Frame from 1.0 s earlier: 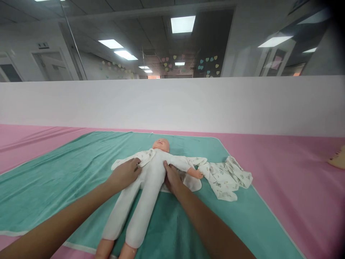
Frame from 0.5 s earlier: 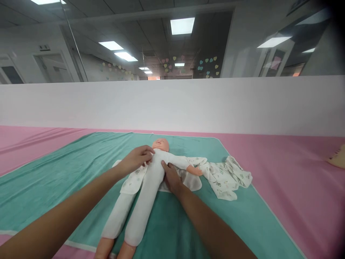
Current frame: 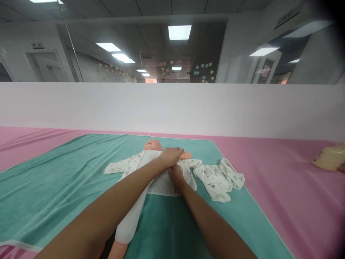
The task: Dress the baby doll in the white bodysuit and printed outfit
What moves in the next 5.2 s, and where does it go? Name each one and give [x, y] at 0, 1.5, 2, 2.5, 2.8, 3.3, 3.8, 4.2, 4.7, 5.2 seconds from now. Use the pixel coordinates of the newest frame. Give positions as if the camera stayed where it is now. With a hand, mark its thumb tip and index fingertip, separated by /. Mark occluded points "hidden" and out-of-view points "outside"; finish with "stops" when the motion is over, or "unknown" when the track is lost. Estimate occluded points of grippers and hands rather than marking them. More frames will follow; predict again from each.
baby doll in white bodysuit: [141, 180] [143, 180] [143, 182] [142, 183] [143, 183] [142, 183] [144, 178] [152, 171] stops
white printed baby shirt: [159, 176] [164, 165] [154, 165] [155, 163] [153, 164] [150, 165] [148, 166] [149, 158] [152, 160] [152, 160]
white printed baby pants: [219, 179] [219, 179] [219, 179] [219, 179] [219, 179] [219, 179] [219, 179] [219, 179] [221, 178] [209, 186]
left hand: [178, 158]/[181, 156] [169, 156]/[167, 155] unknown
right hand: [172, 159]/[172, 162] [164, 162]/[160, 153] [146, 178]/[141, 169] [139, 191]/[132, 178] [147, 176]/[148, 176] [139, 190]/[136, 190] [163, 172]/[163, 178] [166, 164]/[166, 160] [198, 172]/[202, 174] unknown

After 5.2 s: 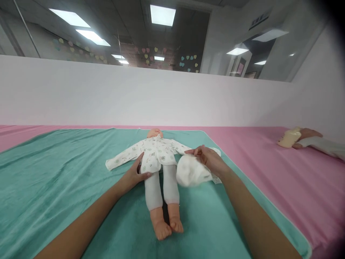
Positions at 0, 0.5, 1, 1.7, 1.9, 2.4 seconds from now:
white printed baby pants: [208, 172] [199, 180] [199, 179] [192, 182] [193, 183] [180, 191]
left hand: [151, 171]/[144, 151] [150, 170]/[143, 153] [150, 170]/[144, 153] [150, 169]/[145, 153] [143, 163]/[142, 156] [175, 158]/[165, 152]

